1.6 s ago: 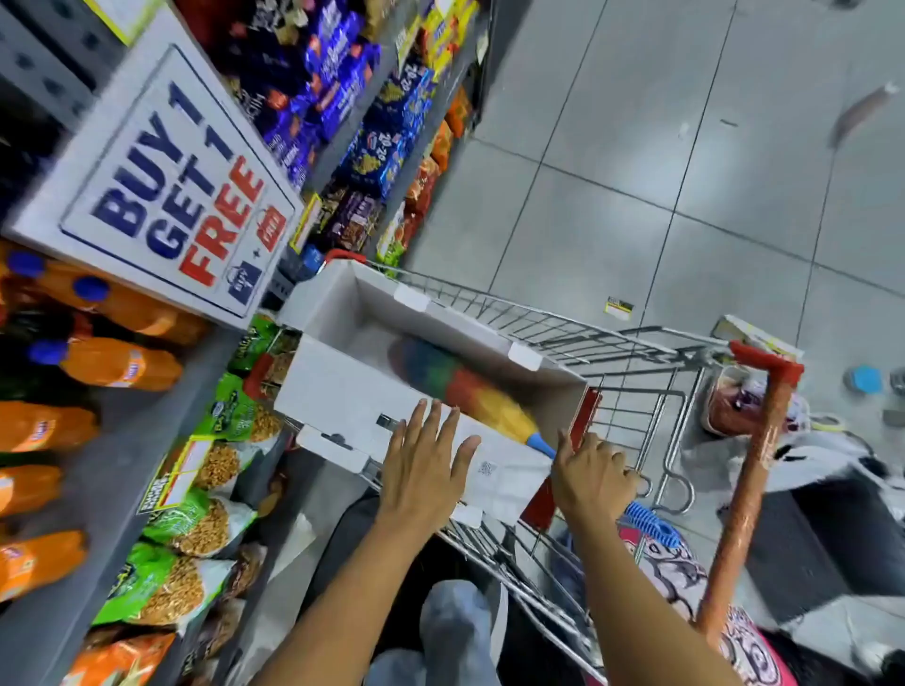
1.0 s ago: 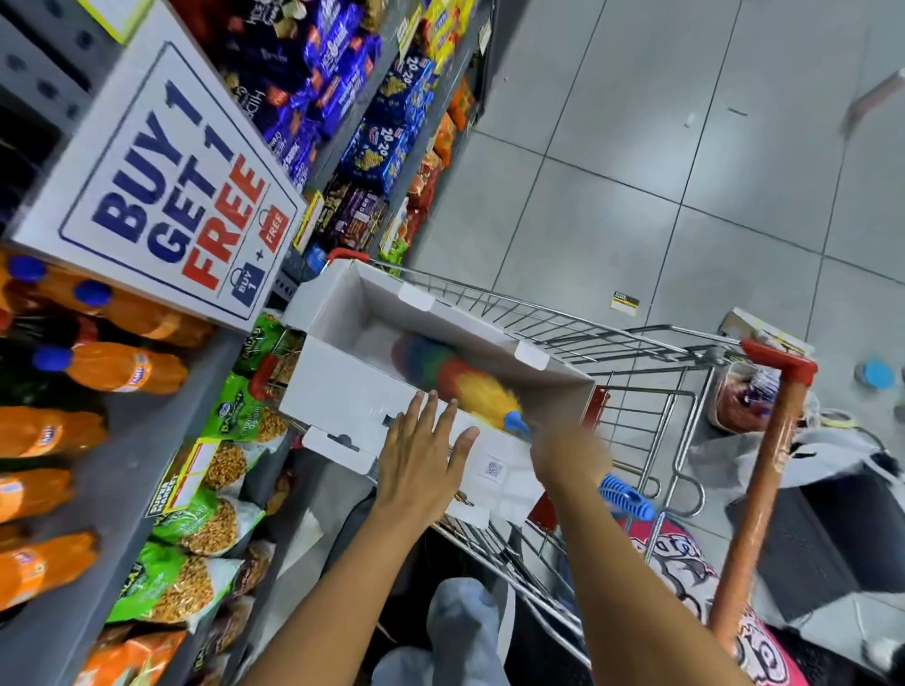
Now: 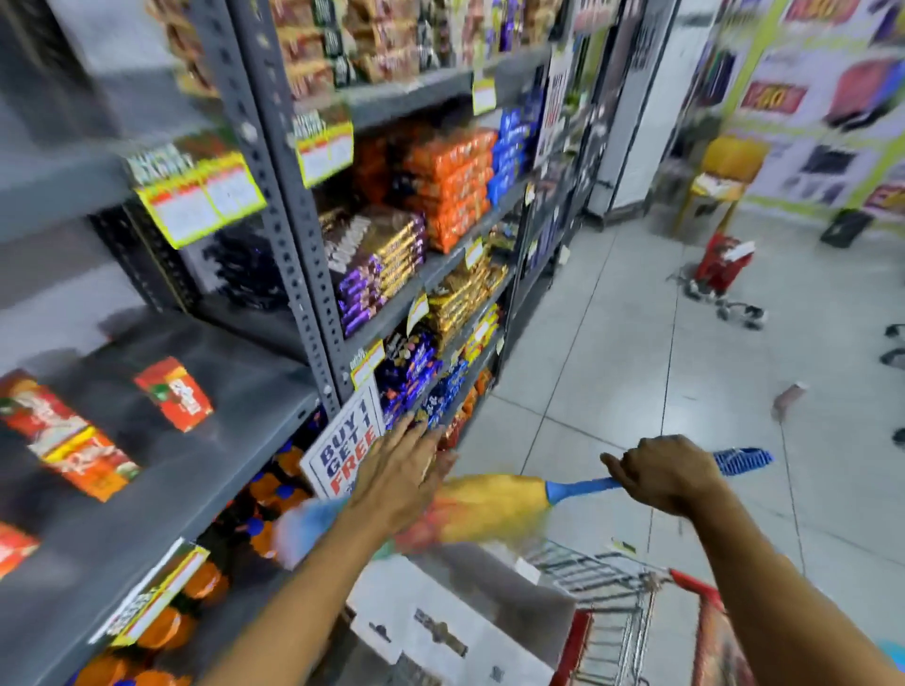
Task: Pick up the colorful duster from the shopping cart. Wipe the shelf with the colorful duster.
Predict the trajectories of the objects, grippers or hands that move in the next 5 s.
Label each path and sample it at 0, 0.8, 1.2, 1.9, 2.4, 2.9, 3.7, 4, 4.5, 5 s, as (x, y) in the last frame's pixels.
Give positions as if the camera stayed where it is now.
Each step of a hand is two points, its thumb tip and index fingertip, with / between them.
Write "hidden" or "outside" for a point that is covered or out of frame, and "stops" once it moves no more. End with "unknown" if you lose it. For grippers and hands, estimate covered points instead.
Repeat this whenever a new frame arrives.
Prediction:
rainbow feather duster with blue handle: (495, 509) outside outside outside outside hidden hidden hidden hidden outside
right hand: (601, 455)/(631, 473) (261, 173)/(360, 237) outside outside outside outside unknown

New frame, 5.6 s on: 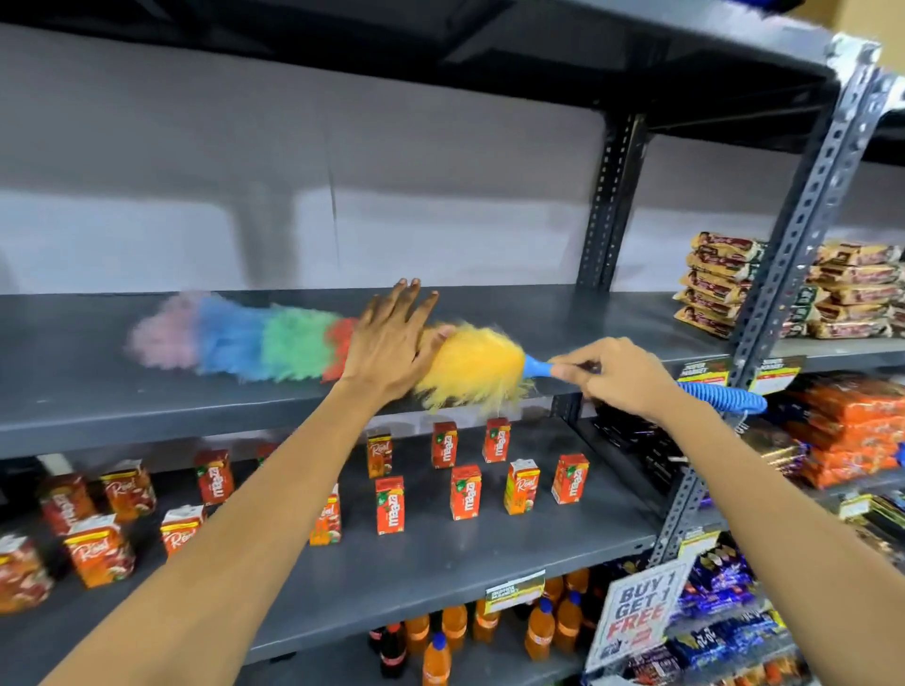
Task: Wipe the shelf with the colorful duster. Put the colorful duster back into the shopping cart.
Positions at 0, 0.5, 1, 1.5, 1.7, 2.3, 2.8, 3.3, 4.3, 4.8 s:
rainbow feather duster with blue handle: (467, 365) (379, 350) (242, 357) (305, 352) (440, 346) (469, 368) (400, 413) (576, 588) outside outside
left hand: (443, 327)/(429, 288) (367, 318)/(353, 282) (225, 314)/(204, 285) (295, 310)/(280, 286) (407, 315)/(391, 291) (462, 311)/(455, 280) (433, 311)/(424, 285) (614, 420)/(610, 381) outside outside
right hand: (551, 364)/(542, 363) (420, 345)/(410, 341) (291, 345)/(288, 346) (344, 356)/(352, 355) (514, 375)/(505, 364) (543, 381)/(531, 380) (501, 416)/(494, 410) (725, 609)/(791, 664) outside outside

